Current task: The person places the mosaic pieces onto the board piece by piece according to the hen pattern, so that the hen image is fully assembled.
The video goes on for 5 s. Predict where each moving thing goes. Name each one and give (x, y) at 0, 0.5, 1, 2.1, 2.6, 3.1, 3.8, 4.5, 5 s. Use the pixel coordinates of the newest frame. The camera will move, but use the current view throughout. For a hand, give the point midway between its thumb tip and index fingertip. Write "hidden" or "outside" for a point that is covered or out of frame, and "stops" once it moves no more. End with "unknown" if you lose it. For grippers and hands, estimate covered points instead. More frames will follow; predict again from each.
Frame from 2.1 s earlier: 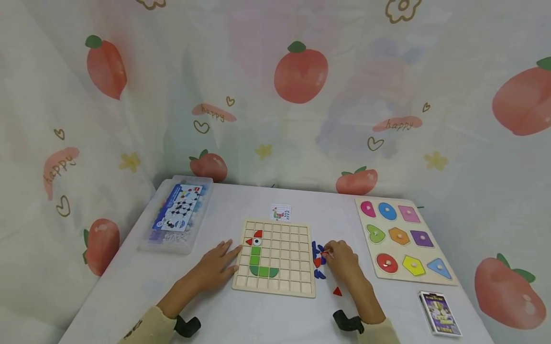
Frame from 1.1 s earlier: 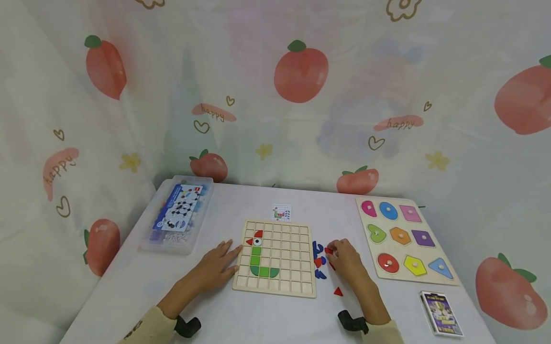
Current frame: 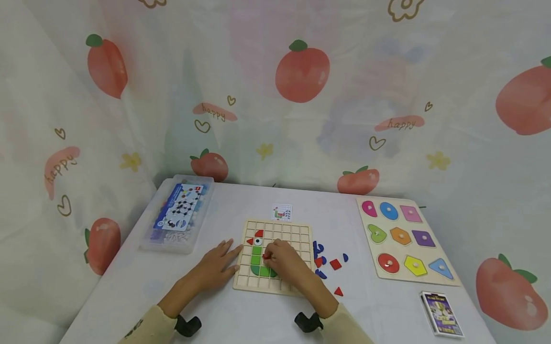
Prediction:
red square mosaic piece: (335, 264) (335, 264) (335, 264) (335, 264) (334, 262) (332, 261) (302, 253) (275, 262) (276, 262)
right hand: (274, 259) (273, 260) (272, 260) (273, 260) (322, 255) (341, 262) (311, 254) (285, 261) (307, 256)

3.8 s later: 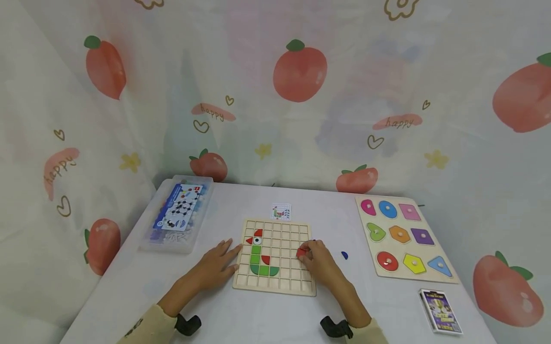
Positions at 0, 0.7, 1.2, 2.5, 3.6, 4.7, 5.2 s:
red square mosaic piece: (301, 252) (274, 260) stops
red quarter-circle mosaic piece: (317, 261) (317, 261) hidden (327, 261) (295, 261) (284, 260) (284, 261)
right hand: (310, 253) (284, 260) (306, 255) (334, 262) (301, 261) (292, 262) (327, 272)

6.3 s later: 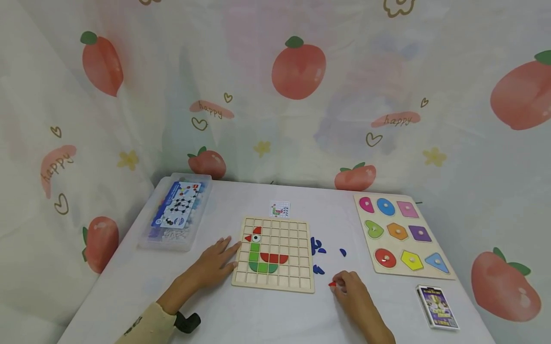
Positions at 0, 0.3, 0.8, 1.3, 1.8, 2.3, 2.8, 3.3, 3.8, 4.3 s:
red triangle mosaic piece: (333, 284) (331, 284) (310, 277) (269, 274) (260, 278) stops
right hand: (341, 285) (338, 284) (315, 277) (275, 277) (270, 277) (270, 277) (313, 239) (331, 249) (333, 254) (333, 255)

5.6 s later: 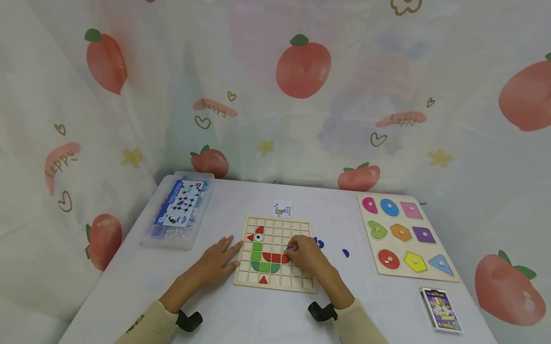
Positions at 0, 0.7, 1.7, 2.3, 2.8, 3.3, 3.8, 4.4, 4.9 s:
blue semicircle mosaic piece: (321, 244) (321, 244) (323, 244) (327, 245) (302, 240) (297, 241) stops
right hand: (295, 250) (295, 249) (331, 244) (334, 246) (309, 241) (305, 242) (306, 241) (330, 241) (331, 244)

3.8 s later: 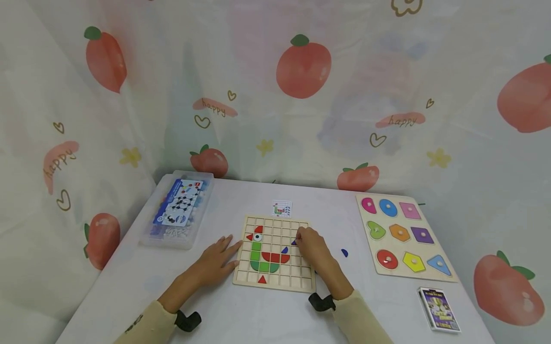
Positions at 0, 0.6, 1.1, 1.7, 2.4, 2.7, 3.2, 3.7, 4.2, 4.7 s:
blue semicircle mosaic piece: (316, 247) (316, 247) (320, 244) (326, 240) (328, 241) (312, 246) (297, 249) stops
right hand: (305, 241) (329, 241) (330, 244) (332, 240) (334, 242) (319, 246) (305, 250) (306, 249) (347, 247) (352, 254)

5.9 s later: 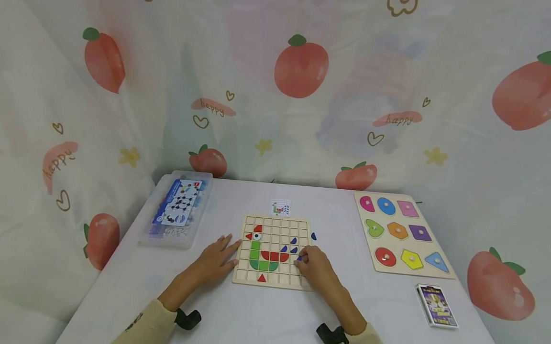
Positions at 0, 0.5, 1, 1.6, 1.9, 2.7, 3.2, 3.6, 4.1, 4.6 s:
blue semicircle mosaic piece: (313, 236) (313, 236) (314, 235) (314, 235) (315, 233) (307, 236) (304, 241) stops
right hand: (307, 258) (303, 259) (314, 246) (324, 235) (325, 235) (318, 236) (313, 243) (315, 242) (325, 246) (328, 252)

